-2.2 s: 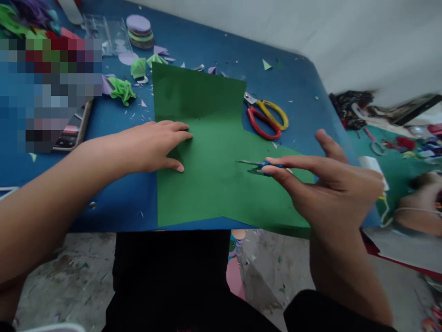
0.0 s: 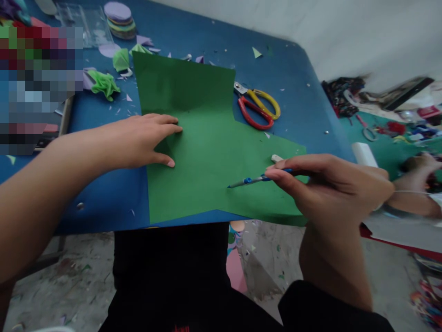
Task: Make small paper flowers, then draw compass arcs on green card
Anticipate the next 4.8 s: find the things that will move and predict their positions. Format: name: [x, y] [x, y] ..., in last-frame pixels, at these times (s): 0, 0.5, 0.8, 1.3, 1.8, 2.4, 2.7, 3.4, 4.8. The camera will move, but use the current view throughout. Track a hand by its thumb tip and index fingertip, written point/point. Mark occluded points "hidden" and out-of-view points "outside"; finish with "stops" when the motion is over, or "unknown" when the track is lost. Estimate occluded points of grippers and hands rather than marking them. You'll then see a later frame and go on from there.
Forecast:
blue and silver drawing compass: [258, 179] [257, 180] [258, 178] [269, 172] [268, 175] [259, 172] [256, 171] [290, 162] [287, 105]
green card sheet: [191, 136] [191, 136] [191, 137] [190, 136] [192, 135] [192, 138] [192, 140] [195, 143] [184, 93]
left hand: [175, 162]/[182, 128] [174, 162]/[182, 131] [173, 162]/[181, 133] [169, 163]/[180, 132] [173, 164]/[183, 132] [164, 136]/[174, 129] [159, 129]/[165, 121] [143, 84]/[155, 82] [98, 10]/[78, 19]
right hand: [263, 164]/[274, 169] [261, 164]/[272, 169] [262, 166]/[271, 166] [277, 159]/[272, 161] [279, 164]/[277, 166] [271, 163]/[266, 160] [275, 170]/[265, 169] [326, 153]/[322, 148] [304, 123]/[305, 126]

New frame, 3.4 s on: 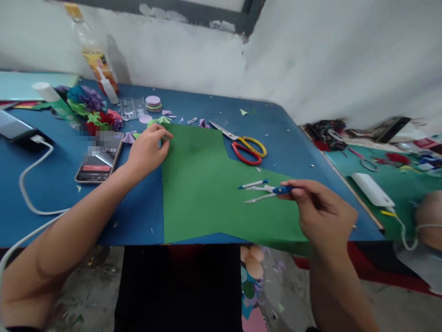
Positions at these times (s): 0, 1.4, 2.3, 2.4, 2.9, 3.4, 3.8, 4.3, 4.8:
blue and silver drawing compass: [267, 191] [262, 151] [240, 164] [241, 166] [242, 165] [244, 167] [247, 168] [245, 167] [243, 167]
green card sheet: [199, 177] [191, 145] [190, 98] [190, 97] [196, 78] [195, 125] [206, 172] [205, 179] [203, 182]
left hand: [166, 141]/[173, 139] [148, 111]/[139, 117] [118, 29]/[99, 47] [112, 30]/[97, 41] outside/[86, 15] [130, 51]/[124, 52] [167, 124]/[160, 126] [171, 137]/[165, 138] [171, 139]/[165, 140]
right hand: [288, 185]/[284, 181] [276, 163]/[278, 165] [255, 175]/[251, 175] [257, 175]/[252, 176] [260, 177]/[254, 177] [258, 177]/[253, 175] [257, 175]/[252, 174] [262, 178]/[257, 171] [271, 191]/[267, 187]

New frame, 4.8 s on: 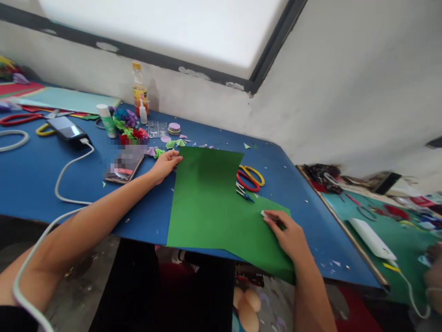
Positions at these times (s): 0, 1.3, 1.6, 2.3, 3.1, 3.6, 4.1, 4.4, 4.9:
green card sheet: [206, 197] [204, 193] [204, 187] [203, 185] [202, 182] stops
small white eraser: [264, 213] [262, 216] [262, 216] [257, 213] [209, 194] [209, 193] [210, 195] [208, 200] [210, 194]
left hand: [185, 157]/[180, 157] [181, 154]/[180, 154] [177, 151]/[177, 150] unknown
right hand: [265, 216]/[262, 213] [264, 217]/[261, 214] [264, 217]/[261, 212] [261, 215]/[258, 212] [214, 206]/[210, 205] [213, 207]/[208, 205] [215, 204]/[211, 203] [214, 209]/[209, 208] [214, 203]/[210, 201]

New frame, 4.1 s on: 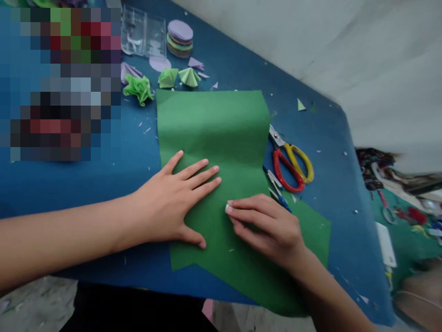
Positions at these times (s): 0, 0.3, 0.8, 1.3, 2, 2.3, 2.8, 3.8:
green card sheet: [213, 170] [212, 170] [211, 169] [209, 161] [207, 160] [209, 158] [207, 163] [206, 161]
small white eraser: [229, 208] [223, 218] [227, 208] [210, 211] [218, 206] [210, 214] [210, 219] [228, 245]
left hand: [209, 245]/[221, 181] [204, 242]/[215, 176] [200, 247]/[219, 177] [217, 238]/[223, 176] [217, 243]/[223, 176] stops
right hand: [232, 216]/[226, 215] [228, 226]/[221, 224] [232, 216]/[225, 213] [218, 218]/[210, 212] [219, 223]/[212, 217] [220, 231]/[210, 226] [222, 237]/[208, 232] [236, 256]/[218, 251]

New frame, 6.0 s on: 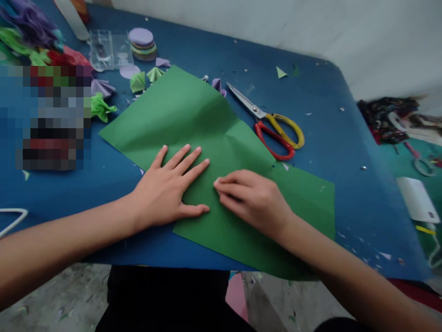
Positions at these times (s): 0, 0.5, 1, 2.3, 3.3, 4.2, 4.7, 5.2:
green card sheet: hidden hidden [185, 146] hidden hidden [185, 142] [185, 138] [185, 135]
small white eraser: [216, 184] [220, 189] [232, 175] [228, 201] [224, 214] [234, 200] [232, 200] [240, 185]
right hand: [224, 182]/[219, 183] [228, 184]/[221, 186] [235, 181]/[228, 184] [235, 202]/[228, 205] [232, 216]/[226, 221] [235, 211]/[232, 217] [232, 215]/[229, 221] [245, 196]/[237, 199]

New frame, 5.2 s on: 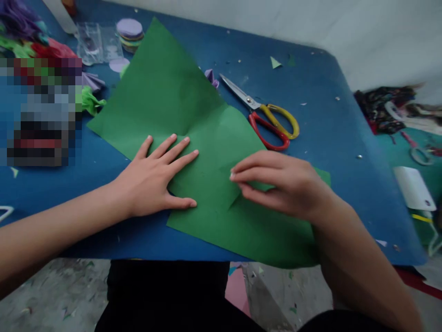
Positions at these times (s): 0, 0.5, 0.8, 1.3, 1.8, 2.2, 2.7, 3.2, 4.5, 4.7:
green card sheet: [177, 127] [178, 145] [178, 155] [177, 152] [176, 152] [175, 151] [174, 151] [178, 150] [175, 144] [171, 142]
small white eraser: [233, 175] [252, 138] [222, 168] [214, 165] [222, 163] [209, 179] [244, 148] [222, 164] [220, 205] [210, 197]
left hand: [195, 200]/[197, 152] [196, 206]/[196, 155] [192, 212]/[188, 164] [210, 200]/[211, 154] [210, 200]/[211, 154] unknown
right hand: [238, 186]/[230, 189] [258, 143]/[249, 140] [229, 171]/[220, 171] [215, 176]/[210, 177] [219, 171]/[216, 174] [219, 171]/[215, 174] [242, 152]/[236, 153] [223, 166]/[218, 166] [219, 208]/[213, 207] [217, 207]/[212, 204]

